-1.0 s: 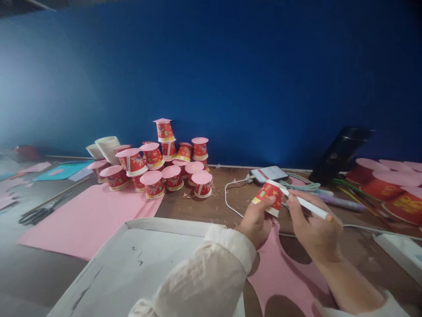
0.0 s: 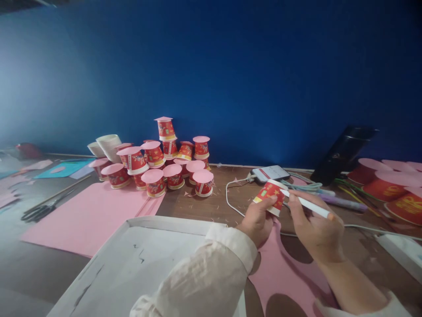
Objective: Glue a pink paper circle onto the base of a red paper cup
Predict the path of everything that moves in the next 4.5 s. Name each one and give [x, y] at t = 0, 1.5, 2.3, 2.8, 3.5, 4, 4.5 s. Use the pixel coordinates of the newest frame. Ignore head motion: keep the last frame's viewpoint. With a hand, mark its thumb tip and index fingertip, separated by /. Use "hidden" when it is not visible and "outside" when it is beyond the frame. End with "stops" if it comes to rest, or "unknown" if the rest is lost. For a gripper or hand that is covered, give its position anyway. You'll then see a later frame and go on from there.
left hand: [280, 195]/[274, 192] [278, 195]/[272, 195] [280, 196]/[274, 194] [277, 194]/[273, 194] [274, 193]/[271, 194] stops

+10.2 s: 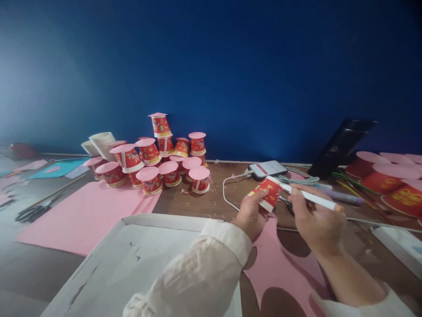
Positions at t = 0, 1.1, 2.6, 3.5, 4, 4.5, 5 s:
red patterned paper cup: [266, 194] [266, 194] [266, 194] [279, 194] [279, 193] [275, 193] [272, 191]
white marker pen with orange end: [311, 197] [309, 198] [305, 199] [302, 196] stops
left hand: [270, 189]/[268, 189] [270, 189]/[269, 188] [268, 188]/[267, 187] [275, 186]/[282, 184] [272, 182]/[278, 180] [265, 178]/[277, 179] [252, 176]/[277, 178]
right hand: [295, 189]/[291, 186] [292, 189]/[288, 188] [288, 191]/[284, 191] [284, 188]/[276, 181] [288, 188]/[275, 179] [286, 188]/[275, 181] [284, 190]/[274, 178]

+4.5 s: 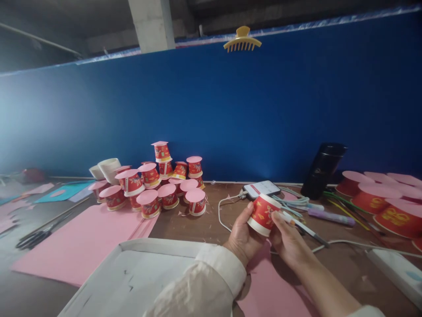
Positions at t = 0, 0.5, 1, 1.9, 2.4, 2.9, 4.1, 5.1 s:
red patterned paper cup: [264, 215] [262, 212] [259, 210] [261, 210] [260, 209] [259, 208] [261, 208] [255, 207]
white marker pen with orange end: [287, 217] [286, 217] [282, 217] [285, 216] [287, 215] [287, 216] [287, 214] [300, 218]
left hand: [254, 200]/[265, 201] [243, 198]/[266, 200] [237, 196]/[261, 198] [275, 218]/[271, 209] [269, 221]/[268, 212] [267, 224]/[266, 212] [275, 224]/[272, 219] [261, 219]/[256, 211]
right hand: [271, 210]/[264, 203] [271, 212]/[263, 200] [268, 212]/[263, 198] [266, 209]/[267, 199] [270, 207]/[273, 199] [269, 210]/[273, 199] [269, 211]/[269, 199] [290, 213]/[287, 197]

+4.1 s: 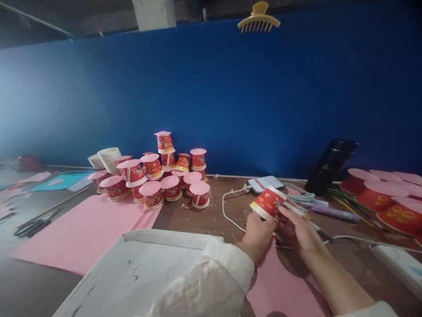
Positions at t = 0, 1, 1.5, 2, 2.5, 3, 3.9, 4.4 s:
red patterned paper cup: [268, 203] [263, 202] [264, 202] [267, 202] [266, 200] [267, 199] [280, 198] [281, 199]
white marker pen with orange end: [295, 210] [312, 214] [310, 214] [311, 215] [308, 216] [304, 217] [303, 208] hidden
left hand: [283, 219]/[279, 214] [269, 214]/[263, 205] [270, 213]/[263, 205] [268, 208]/[263, 205] [266, 207]/[262, 202] [279, 217]/[275, 207] [286, 213]/[293, 218] [276, 207]/[279, 208]
right hand: [278, 206]/[276, 195] [301, 209]/[297, 193] [296, 211]/[295, 195] [298, 211]/[295, 195] unknown

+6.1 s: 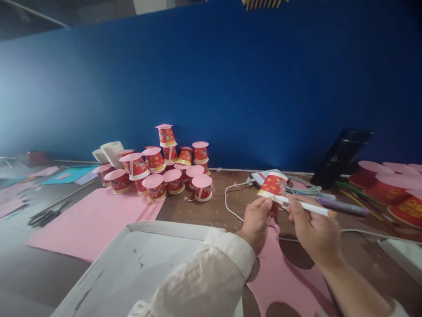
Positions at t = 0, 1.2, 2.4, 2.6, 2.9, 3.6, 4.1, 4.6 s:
white marker pen with orange end: [305, 206] [305, 206] [311, 205] [309, 205] [308, 205] [309, 204] [309, 204] [320, 205]
left hand: [276, 197]/[279, 200] [278, 198]/[281, 204] [274, 196]/[275, 198] [274, 196]/[275, 198] [274, 196]/[275, 198] [273, 196]/[274, 198] [270, 195]/[271, 198] [265, 194]/[266, 196]
right hand: [292, 200]/[285, 197] [290, 199]/[285, 197] [294, 198]/[290, 198] [293, 199]/[289, 197] [292, 199]/[288, 198] [293, 199]/[290, 197] [294, 199]/[290, 198] [305, 193]/[300, 193]

